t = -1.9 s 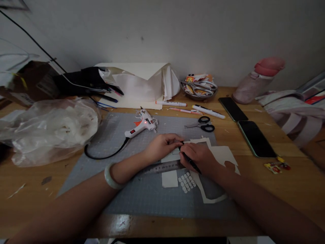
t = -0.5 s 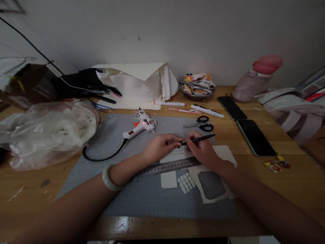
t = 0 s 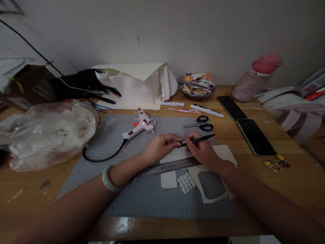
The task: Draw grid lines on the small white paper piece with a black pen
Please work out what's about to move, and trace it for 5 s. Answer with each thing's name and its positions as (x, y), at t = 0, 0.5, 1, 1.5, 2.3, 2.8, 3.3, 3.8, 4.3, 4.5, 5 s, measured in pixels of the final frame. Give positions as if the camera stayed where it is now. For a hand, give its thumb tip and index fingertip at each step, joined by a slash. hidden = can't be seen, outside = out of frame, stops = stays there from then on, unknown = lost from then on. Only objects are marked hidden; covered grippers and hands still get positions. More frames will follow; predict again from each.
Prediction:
black pen: (199, 140) (198, 140) (196, 133) (196, 134) (192, 129) (185, 123) (182, 124) (183, 125) (188, 124) stops
right hand: (186, 141)/(189, 145) (185, 142)/(188, 146) (185, 133)/(189, 137) (184, 134)/(189, 138) (184, 129)/(185, 129) (178, 127)/(179, 131) (175, 130)/(176, 133) (177, 129)/(179, 133) (182, 124)/(184, 128) stops

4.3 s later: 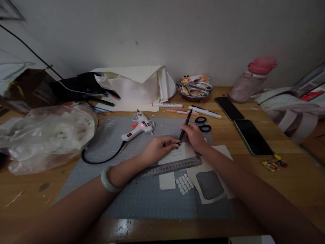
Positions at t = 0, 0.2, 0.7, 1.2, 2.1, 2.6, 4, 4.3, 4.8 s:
black pen: (186, 125) (186, 125) (185, 125) (184, 125) (184, 126) (183, 126) (184, 126) (185, 127) (206, 146)
right hand: (180, 125)/(182, 130) (179, 124)/(183, 129) (179, 125)/(182, 129) (178, 125)/(181, 130) (178, 126)/(181, 131) (177, 128)/(179, 133) (179, 130)/(182, 135) (180, 129)/(184, 134) (191, 144)/(195, 146)

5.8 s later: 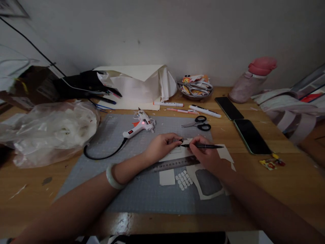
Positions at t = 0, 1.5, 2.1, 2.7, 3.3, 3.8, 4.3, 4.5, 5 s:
black pen: (202, 146) (208, 137) (206, 138) (206, 138) (205, 139) (205, 139) (205, 139) (205, 141) (186, 164)
small black-inked paper piece: (181, 140) (172, 134) (171, 143) stops
left hand: (181, 142)/(182, 141) (172, 131)/(171, 131) (172, 140)/(172, 141) (173, 141)/(174, 142) (174, 141)/(174, 143) (174, 144)/(172, 145) (174, 145)/(172, 146) stops
right hand: (190, 146)/(191, 148) (195, 136)/(199, 139) (194, 138)/(198, 141) (193, 139)/(197, 141) (192, 139)/(197, 141) (192, 139)/(196, 142) (192, 139)/(196, 141) (192, 141)/(195, 144) (177, 159)/(175, 160)

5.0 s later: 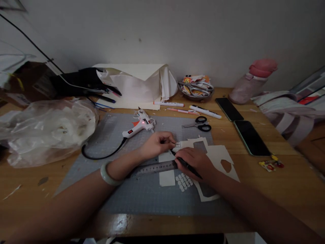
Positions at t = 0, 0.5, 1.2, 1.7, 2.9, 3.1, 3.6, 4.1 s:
black pen: (186, 165) (186, 166) (194, 151) (193, 147) (163, 123) stops
right hand: (178, 160)/(176, 161) (177, 160)/(175, 161) (182, 150)/(180, 150) (182, 147)/(181, 149) (156, 129)/(164, 133) (158, 133)/(164, 136) (162, 139)/(164, 140) (158, 135)/(163, 138)

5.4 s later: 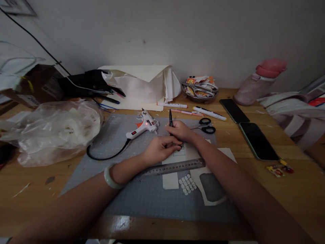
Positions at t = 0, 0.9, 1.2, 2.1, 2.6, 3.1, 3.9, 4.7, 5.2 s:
black pen: (171, 122) (171, 122) (171, 122) (169, 125) (168, 126) (167, 127) (167, 126) (174, 123) (204, 140)
right hand: (165, 128)/(168, 132) (164, 128)/(168, 132) (164, 128)/(169, 133) (163, 133)/(168, 136) (162, 135)/(168, 137) (163, 136)/(168, 140) (163, 135)/(169, 138) (168, 126)/(173, 130) (190, 137)/(195, 142)

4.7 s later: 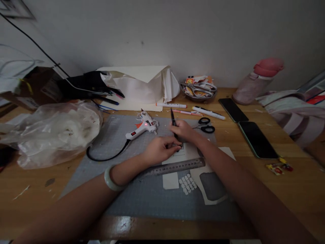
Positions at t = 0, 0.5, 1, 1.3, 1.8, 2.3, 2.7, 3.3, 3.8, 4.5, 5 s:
black pen: (174, 123) (204, 140) (199, 141) (199, 142) (199, 162) (192, 165) (193, 166) (190, 172) (184, 174) (207, 136) (206, 137)
right hand: (167, 126)/(173, 130) (189, 137)/(194, 142) (185, 142)/(190, 146) (185, 143)/(191, 147) (186, 156)/(187, 159) (184, 158)/(182, 161) (184, 158)/(183, 162) (183, 162)/(182, 168) (181, 161)/(177, 164) (197, 134)/(201, 138) (195, 136)/(199, 140)

